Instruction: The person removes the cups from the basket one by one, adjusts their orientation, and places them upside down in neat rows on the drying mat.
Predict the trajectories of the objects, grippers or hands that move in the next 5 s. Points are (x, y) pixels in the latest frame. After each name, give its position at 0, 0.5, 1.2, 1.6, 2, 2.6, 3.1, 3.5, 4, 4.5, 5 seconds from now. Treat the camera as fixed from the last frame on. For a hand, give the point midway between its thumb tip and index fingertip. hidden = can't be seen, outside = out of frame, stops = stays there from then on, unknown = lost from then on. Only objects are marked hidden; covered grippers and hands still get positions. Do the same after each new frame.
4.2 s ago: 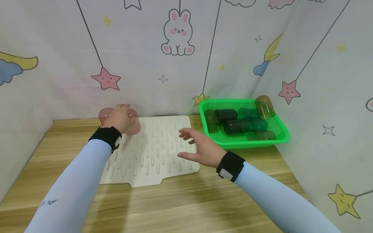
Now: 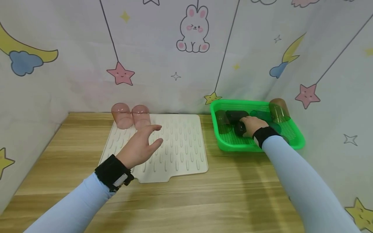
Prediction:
smoky gray plastic cup: (243, 128) (243, 129) (242, 129) (242, 130) (243, 129) (244, 121) (248, 119) (246, 118) (237, 115) (222, 120) (207, 129)
right hand: (237, 128) (237, 129) (236, 130) (236, 130) (236, 129) (238, 121) (239, 115) (241, 112) (233, 109) (220, 113) (207, 121)

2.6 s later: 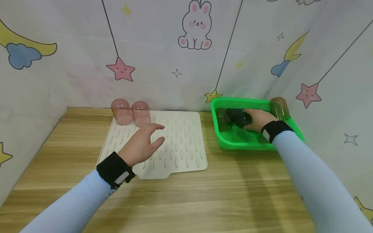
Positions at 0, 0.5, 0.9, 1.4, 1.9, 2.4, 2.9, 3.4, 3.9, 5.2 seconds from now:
smoky gray plastic cup: (244, 120) (249, 117) (247, 117) (239, 114) (223, 118) (208, 127) (197, 132) (187, 137) (184, 139) (179, 136)
left hand: (161, 132) (161, 134) (162, 135) (162, 133) (165, 130) (169, 131) (173, 131) (179, 135) (180, 135) (178, 131)
right hand: (239, 120) (240, 114) (242, 111) (235, 107) (221, 111) (208, 119) (197, 125) (189, 129) (186, 131) (184, 135)

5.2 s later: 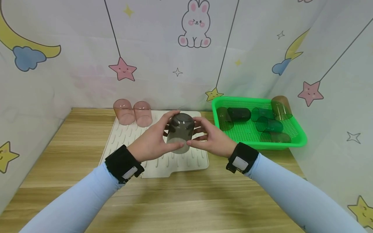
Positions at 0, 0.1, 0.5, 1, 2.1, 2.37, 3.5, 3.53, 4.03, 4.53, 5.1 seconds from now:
smoky gray plastic cup: (180, 133) (180, 132) (180, 132) (181, 134) (182, 134) (181, 132) (170, 113) (170, 113) (166, 110) (164, 112) (163, 113)
left hand: (178, 127) (178, 127) (178, 126) (178, 126) (179, 125) (178, 123) (167, 105) (167, 104) (163, 103) (161, 104) (161, 106)
right hand: (185, 131) (184, 132) (184, 133) (184, 134) (186, 134) (188, 133) (193, 131) (193, 132) (193, 134) stops

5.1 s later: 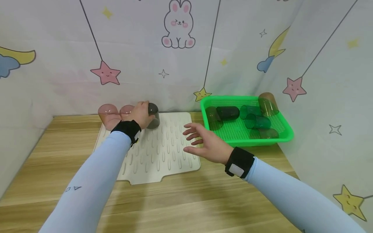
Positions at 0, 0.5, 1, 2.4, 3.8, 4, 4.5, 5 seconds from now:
left hand: (148, 108) (148, 109) (149, 110) (153, 113) (151, 124) stops
right hand: (181, 138) (182, 138) (181, 138) (188, 127) (243, 120) (247, 123) (254, 127) (256, 129)

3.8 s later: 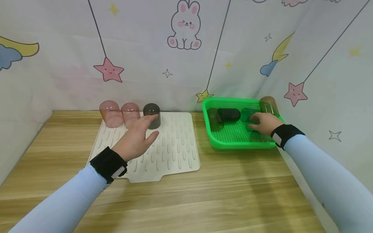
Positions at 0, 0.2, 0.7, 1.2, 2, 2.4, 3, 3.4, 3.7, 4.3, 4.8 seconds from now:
clear pale pink plastic cup: (263, 137) (263, 137) (263, 137) (263, 136) (263, 136) (263, 136) (263, 132) (259, 129) (253, 122) (245, 116) (232, 115)
left hand: (155, 124) (154, 124) (154, 125) (154, 125) (155, 126) (155, 126) (156, 126) (157, 127) (157, 127) (159, 128) (161, 129)
right hand: (245, 123) (248, 126) (255, 129) (257, 132) (258, 132) (258, 131) (260, 127) (254, 123) (249, 118) (240, 112) (228, 112)

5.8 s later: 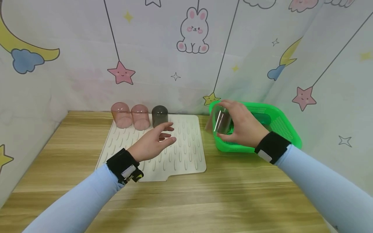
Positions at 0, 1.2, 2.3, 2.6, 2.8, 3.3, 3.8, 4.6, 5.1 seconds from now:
clear pale pink plastic cup: (218, 120) (198, 127) (192, 133) (191, 134) (191, 134) (190, 135) (189, 137) stops
left hand: (172, 130) (185, 128) (187, 131) (186, 131) (185, 132) (185, 135) (185, 139) stops
right hand: (215, 120) (193, 130) (187, 139) (187, 139) (190, 131) (189, 126) (188, 131) (186, 135) (183, 133)

